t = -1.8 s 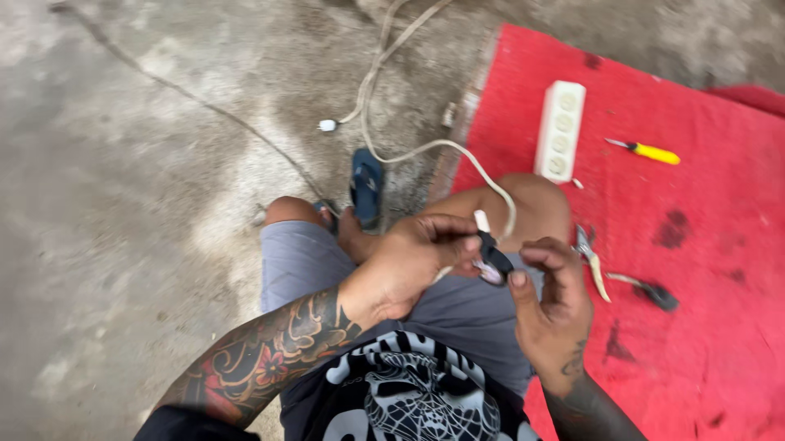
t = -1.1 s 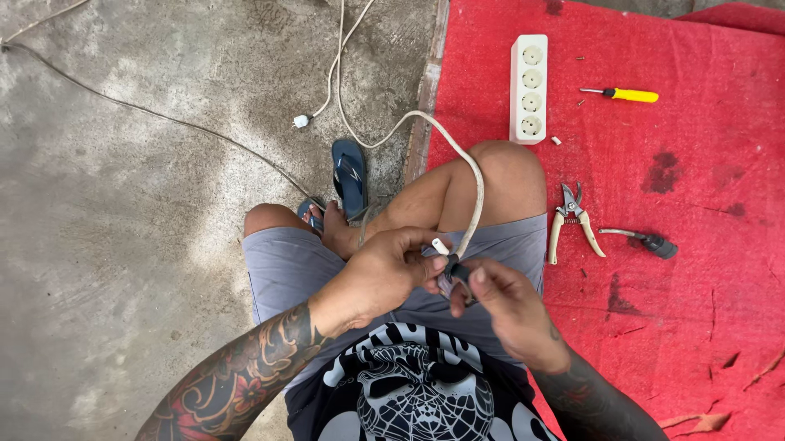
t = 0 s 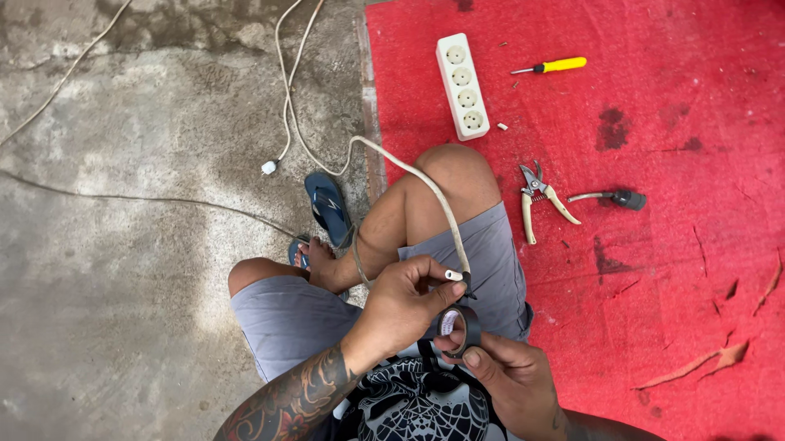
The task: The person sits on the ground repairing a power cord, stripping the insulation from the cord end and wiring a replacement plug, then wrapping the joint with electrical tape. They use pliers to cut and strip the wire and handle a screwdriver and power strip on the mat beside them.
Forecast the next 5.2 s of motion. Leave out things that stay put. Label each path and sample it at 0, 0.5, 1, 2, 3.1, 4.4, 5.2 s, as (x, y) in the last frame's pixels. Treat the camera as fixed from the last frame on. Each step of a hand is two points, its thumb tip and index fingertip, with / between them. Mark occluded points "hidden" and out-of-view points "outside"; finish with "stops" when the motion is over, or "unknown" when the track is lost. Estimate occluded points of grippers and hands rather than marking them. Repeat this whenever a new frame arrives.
white power cord: (465, 266) (482, 272) (488, 272) (426, 240) (381, 295) (335, 358) (376, 256)
black electrical tape roll: (457, 331) (476, 335) (499, 336) (405, 270) (357, 353) hidden (573, 253)
left hand: (459, 289)/(456, 287) (472, 295)/(473, 291) (483, 298)/(484, 291) (405, 310)/(401, 310) (363, 375)/(351, 381) (309, 389)/(322, 343) (327, 335)/(328, 336)
right hand: (472, 355)/(454, 333) (488, 358)/(472, 340) (508, 361)/(493, 352) (418, 280)/(419, 248) (369, 375)/(383, 364) (518, 247)/(529, 223) (371, 312)/(352, 318)

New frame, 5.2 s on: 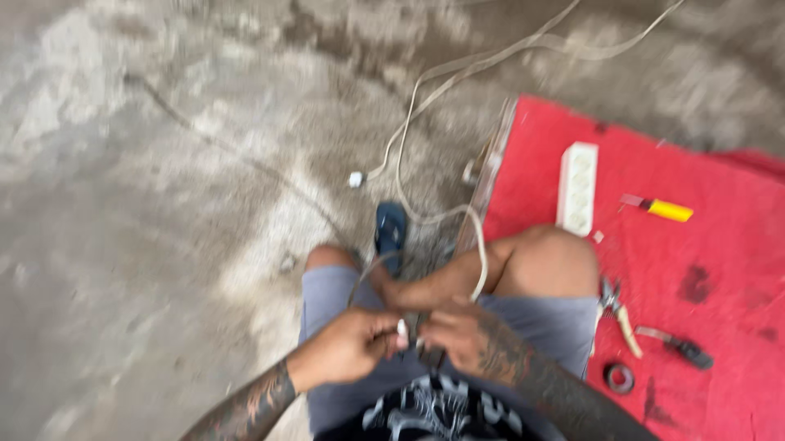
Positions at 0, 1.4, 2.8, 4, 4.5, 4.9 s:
white power cord: (473, 296) (584, 279) (504, 267) (602, 297) (608, 299) (610, 299)
left hand: (402, 343)/(400, 346) (564, 269)/(576, 294) (488, 263)/(515, 275) (599, 297)/(613, 307) (605, 301)/(615, 309) (608, 301)/(615, 313)
right hand: (445, 343)/(429, 340) (578, 309)/(603, 302) (658, 324)/(658, 319) (608, 330)/(624, 322) (614, 326)/(629, 317) (608, 319)/(622, 312)

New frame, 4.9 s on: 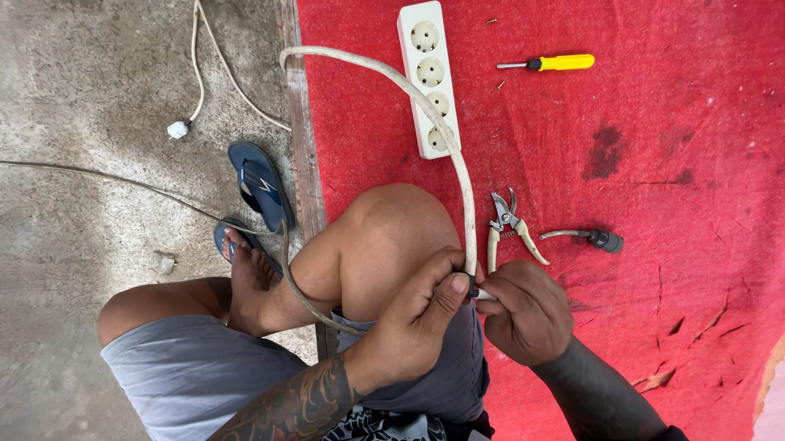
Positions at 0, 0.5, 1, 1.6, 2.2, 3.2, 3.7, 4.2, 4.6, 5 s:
white power cord: (471, 263) (471, 258) (486, 255) (490, 264) (494, 268) (500, 237) (486, 237) (484, 237) (473, 235) (464, 227)
left hand: (464, 278)/(481, 278) (467, 270)/(478, 268) (481, 271)/(492, 266) (484, 285)/(495, 269) (498, 251)/(499, 273) (506, 243)/(506, 250) (495, 247)/(493, 252) (491, 247)/(492, 253) (481, 246)/(482, 255) (474, 235)/(478, 246)
right hand: (473, 290)/(487, 278) (486, 287)/(480, 326) (495, 289)/(502, 286) (502, 306)/(513, 288) (498, 300)/(508, 290) (508, 284)/(521, 275) (500, 290)/(493, 294) (497, 302)/(512, 275) (480, 285)/(491, 275) (478, 263)/(473, 289)

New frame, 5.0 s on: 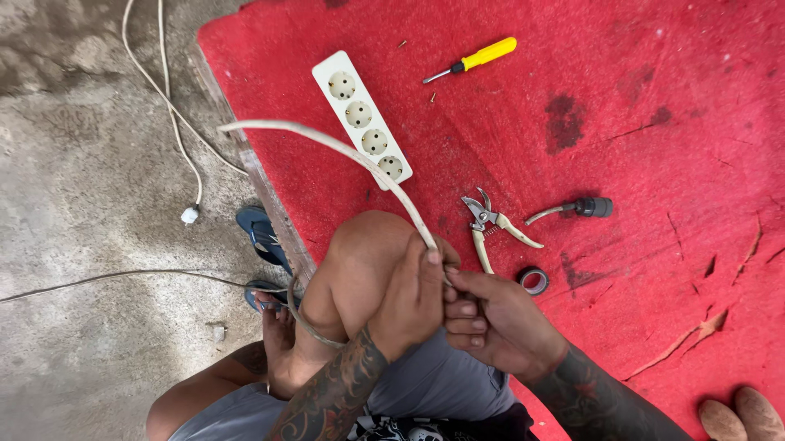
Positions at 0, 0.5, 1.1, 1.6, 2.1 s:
white power cord: (430, 244) (330, 309) (264, 402) outside outside
small purple lighter: hidden (412, 85) (412, 85) (417, 102) hidden
left hand: (437, 252)/(449, 258) (309, 312)/(338, 309) (254, 429)/(222, 413) outside outside
right hand: (458, 272)/(456, 299) (406, 313)/(400, 292) (337, 176)/(324, 121) (345, 168)/(323, 147) (389, 413)/(373, 424)

